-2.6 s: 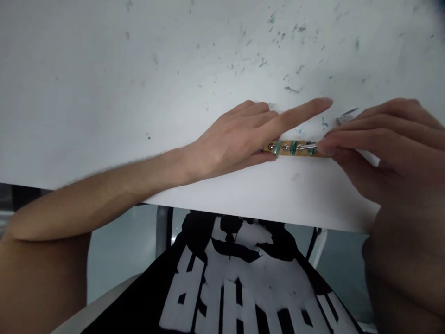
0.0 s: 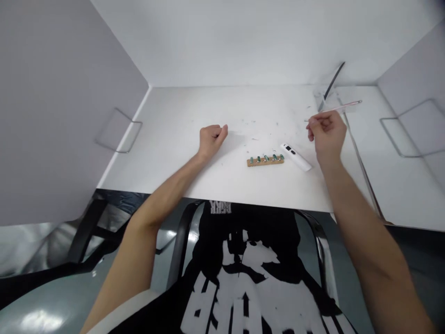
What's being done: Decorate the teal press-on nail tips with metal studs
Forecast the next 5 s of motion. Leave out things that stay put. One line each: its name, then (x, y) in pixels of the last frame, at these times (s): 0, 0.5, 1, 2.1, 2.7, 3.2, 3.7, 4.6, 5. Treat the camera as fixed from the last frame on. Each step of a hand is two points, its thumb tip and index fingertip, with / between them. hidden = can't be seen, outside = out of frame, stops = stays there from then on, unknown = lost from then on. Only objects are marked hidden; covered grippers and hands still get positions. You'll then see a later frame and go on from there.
thin metal nail tool: (313, 120) (298, 127) hidden (283, 134) hidden hidden hidden (269, 141) (341, 138)
left hand: (227, 126)/(215, 144) (213, 123)/(210, 120) (213, 125)/(209, 123) (227, 144)/(223, 141) (251, 167)/(250, 157) (248, 163)/(250, 159) stops
right hand: (314, 116)/(309, 119) (298, 122)/(295, 124) unknown

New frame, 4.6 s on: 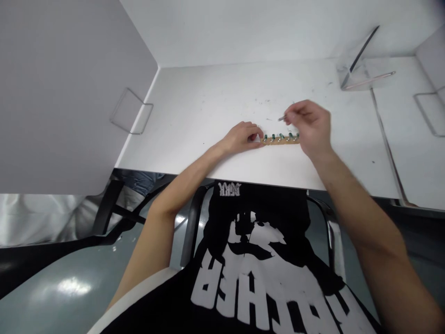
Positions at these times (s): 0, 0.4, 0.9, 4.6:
thin metal nail tool: (284, 118) (368, 110) (285, 169) (341, 155)
right hand: (290, 116)/(280, 114) (361, 120)/(340, 108) (288, 167)/(287, 166) (347, 162)/(344, 157)

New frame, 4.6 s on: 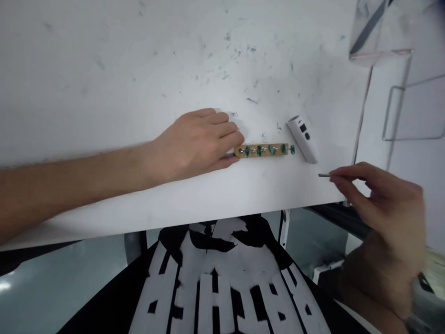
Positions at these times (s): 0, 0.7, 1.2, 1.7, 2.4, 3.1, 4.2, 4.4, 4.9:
thin metal nail tool: (327, 174) (318, 178) (321, 175) (330, 156) (273, 149) (255, 155) (258, 149) (256, 150) (258, 146)
left hand: (238, 156)/(232, 148) (238, 155)/(233, 139) (239, 156)/(237, 144) (238, 155)/(232, 138) (241, 156)/(236, 144) (245, 159)/(240, 148) stops
right hand: (333, 187)/(329, 178) (322, 185)/(319, 180) (320, 173)/(329, 170) (332, 149)/(337, 147) (285, 159)/(280, 149) (269, 166)/(259, 157) (273, 155)/(265, 144) (272, 158)/(264, 149) (273, 154)/(267, 143)

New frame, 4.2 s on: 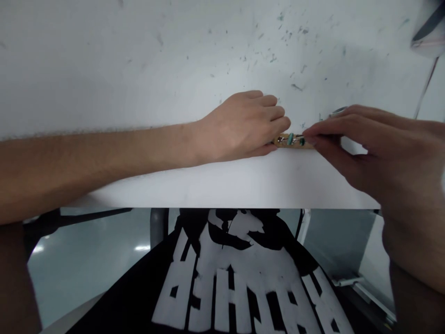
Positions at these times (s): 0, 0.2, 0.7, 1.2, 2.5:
right hand: (318, 143)/(312, 130) (315, 146)/(311, 134) (316, 142)/(314, 128) (308, 154)/(302, 142) (312, 146)/(308, 134)

